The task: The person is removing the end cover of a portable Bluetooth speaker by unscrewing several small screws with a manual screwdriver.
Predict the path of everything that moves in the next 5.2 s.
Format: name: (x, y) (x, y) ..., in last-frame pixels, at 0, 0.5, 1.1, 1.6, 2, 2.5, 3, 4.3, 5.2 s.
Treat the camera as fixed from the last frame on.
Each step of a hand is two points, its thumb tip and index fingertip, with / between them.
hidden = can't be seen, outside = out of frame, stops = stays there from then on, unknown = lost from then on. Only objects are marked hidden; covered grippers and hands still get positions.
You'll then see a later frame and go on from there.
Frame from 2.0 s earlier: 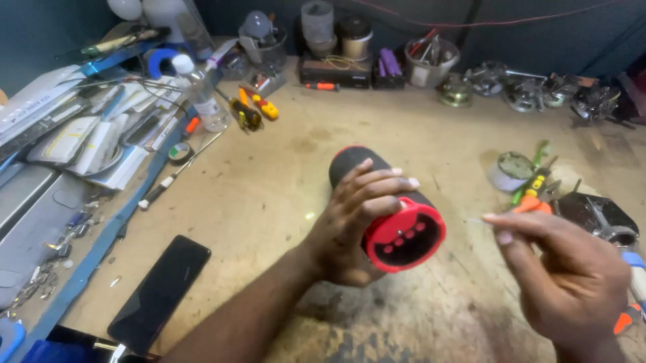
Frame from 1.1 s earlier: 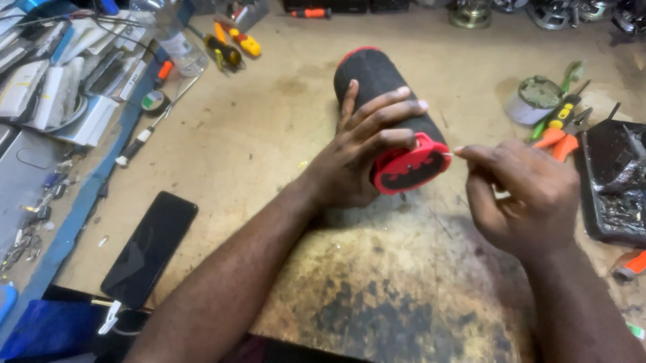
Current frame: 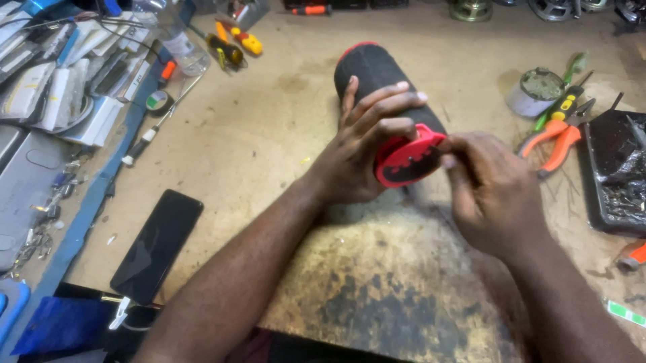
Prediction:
black and red cylindrical Bluetooth speaker: (391, 114) (386, 113) (384, 108) (373, 100) (365, 101) (374, 103) (374, 104) (363, 93) (349, 94)
semicircular display cover plate: (416, 166) (407, 171) (431, 175) (448, 178) (424, 177) stops
small orange and grey screwdriver: (635, 257) (635, 257) (635, 257) (635, 257) (635, 257) (635, 257) outside (564, 147) (459, 112)
thin metal prying blade: (429, 159) (418, 168) (403, 199) hidden hidden hidden hidden hidden hidden
left hand: (409, 157)/(415, 136) (408, 163)/(410, 131) (392, 143)/(407, 127) (396, 143)/(375, 102) (389, 144)/(370, 107) (391, 145)/(378, 121) (395, 149)/(386, 124) (392, 134)/(361, 69) (384, 132)/(345, 75)
right hand: (450, 158)/(443, 149) (435, 180)/(440, 178) (405, 206)/(412, 208) (464, 165)/(467, 168) (450, 157)/(456, 144) (476, 155)/(472, 144) (582, 250)/(606, 265) (609, 119)/(582, 129) (471, 109)/(491, 112)

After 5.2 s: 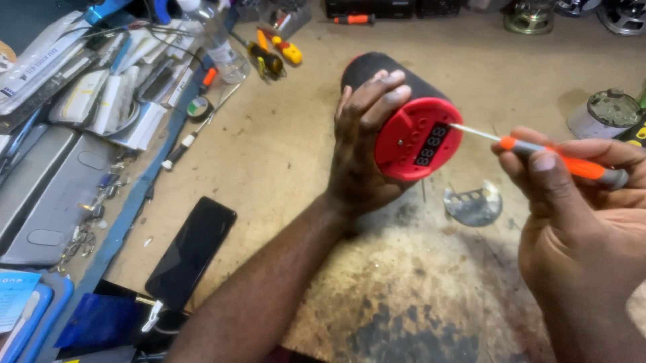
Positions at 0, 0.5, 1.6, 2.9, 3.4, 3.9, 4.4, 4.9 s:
black and red cylindrical Bluetooth speaker: (400, 116) (407, 121) (410, 124) (405, 123) (415, 122) (409, 122) (405, 122) (403, 122)
small orange and grey screwdriver: (545, 156) (542, 168) (543, 172) (530, 164) (535, 163) (541, 165) stops
left hand: (433, 157)/(399, 97) (440, 160)/(414, 100) (449, 162)/(447, 112) (454, 162)/(444, 108) (465, 160)/(457, 107) (463, 166)/(449, 109) (454, 164)/(442, 104) (453, 161)/(437, 103)
right hand: (545, 143)/(568, 148) (520, 158)/(556, 172) (504, 170)/(537, 177) (514, 160)/(517, 155) (517, 164)/(516, 161) (483, 174)/(526, 138) (487, 166)/(542, 141) (494, 159)/(546, 137)

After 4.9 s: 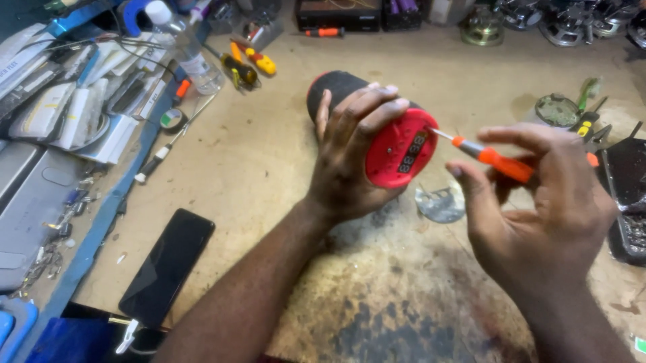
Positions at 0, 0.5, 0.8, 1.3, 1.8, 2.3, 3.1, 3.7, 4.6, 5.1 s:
black and red cylindrical Bluetooth speaker: (371, 128) (370, 128) (369, 128) (369, 128) (372, 129) (368, 126) (361, 123) (362, 124) (355, 119) (355, 118)
small orange and grey screwdriver: (491, 157) (485, 156) (484, 156) (480, 160) (487, 161) (489, 169) (444, 199) (442, 200) (440, 190) (439, 190)
left hand: (420, 162)/(400, 109) (419, 164)/(395, 106) (420, 164)/(395, 107) (413, 160)/(388, 102) (419, 161)/(398, 105) (413, 159)/(386, 98) (408, 157)/(369, 87) (414, 169)/(384, 98) (405, 156)/(373, 90) (402, 154)/(376, 93)
right hand: (453, 158)/(495, 137) (448, 159)/(499, 132) (439, 163)/(497, 119) (471, 148)/(487, 148) (458, 145)/(490, 141) (469, 165)/(498, 161) (427, 188)/(441, 191) (413, 184)/(455, 215) (401, 205)/(443, 171) (401, 206)/(444, 182)

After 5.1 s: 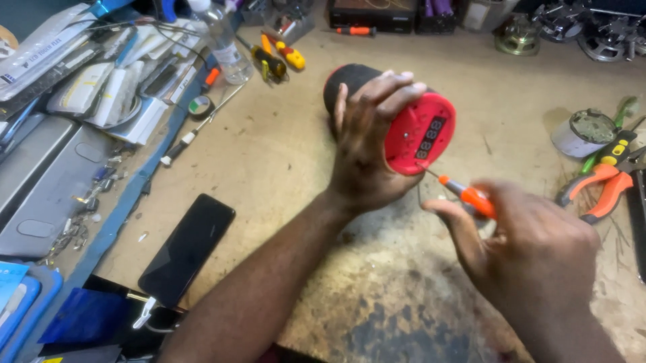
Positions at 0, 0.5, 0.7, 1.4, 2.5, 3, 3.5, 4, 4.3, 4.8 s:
small orange and grey screwdriver: (469, 196) (470, 188) (461, 183) (459, 189) (461, 199) stops
left hand: (431, 157)/(415, 93) (435, 150)/(408, 86) (441, 152)/(406, 83) (428, 152)/(409, 94) (431, 152)/(412, 96) (441, 159)/(402, 91) (440, 156)/(408, 93) stops
right hand: (429, 209)/(475, 188) (442, 178)/(470, 198) (459, 178)/(455, 182) (443, 188)/(454, 185) (440, 190)/(463, 217) (459, 192)/(463, 187) (436, 195)/(455, 185) (481, 203)/(455, 188) (440, 188)/(473, 214) (471, 195)/(459, 198)

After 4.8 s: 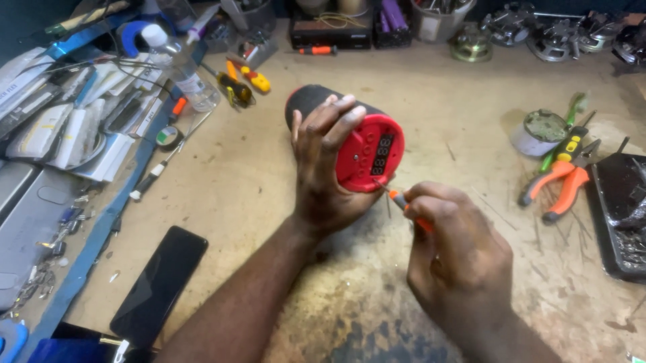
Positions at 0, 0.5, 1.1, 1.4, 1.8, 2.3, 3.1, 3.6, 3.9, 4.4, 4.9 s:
black and red cylindrical Bluetooth speaker: (345, 136) (345, 137) (346, 143) (353, 159) (355, 164) (351, 163) stops
small orange and grey screwdriver: (414, 213) (403, 208) (432, 218) (449, 232) (457, 236) (445, 236) (444, 242) (442, 246) (444, 243) (436, 245) (433, 244)
left hand: (395, 170)/(358, 116) (394, 172)/(360, 118) (396, 180)/(364, 123) (399, 191)/(381, 134) (401, 204)/(385, 134) (393, 203)/(378, 133) (393, 201)/(374, 134) (391, 204)/(373, 136) (390, 205)/(374, 135) (390, 203)/(372, 134) (388, 204)/(370, 132)
right hand: (423, 211)/(409, 216) (430, 219)/(399, 211) (399, 215)/(427, 228) (445, 224)/(442, 236) (419, 230)/(462, 257) (424, 229)/(442, 232) (426, 234)/(436, 238) (454, 233)/(431, 237) (405, 235)/(449, 258) (431, 240)/(434, 236) (416, 242)/(427, 240)

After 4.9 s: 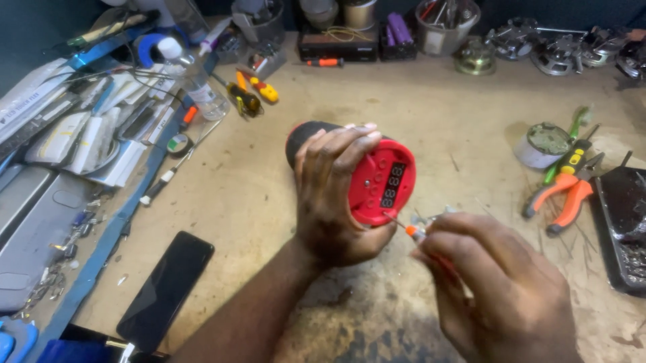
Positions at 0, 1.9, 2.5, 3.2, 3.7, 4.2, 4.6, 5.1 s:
black and red cylindrical Bluetooth speaker: (351, 170) (369, 185) (367, 181) (365, 174) (384, 163) (370, 162) (361, 164) (361, 166)
small orange and grey screwdriver: (434, 251) hidden hidden (465, 201) stops
red and yellow screwdriver: (263, 89) (263, 89) (264, 87) (557, 108) (561, 232) (530, 243) (523, 246) (523, 238)
left hand: (391, 212)/(373, 142) (423, 236)/(445, 218) unknown
right hand: (417, 248)/(428, 247) (394, 125)/(397, 130) (269, 106)/(261, 98) (591, 106)/(576, 96) (550, 219)/(611, 211) (514, 232)/(570, 231) (482, 244)/(544, 226) (498, 261)/(531, 232)

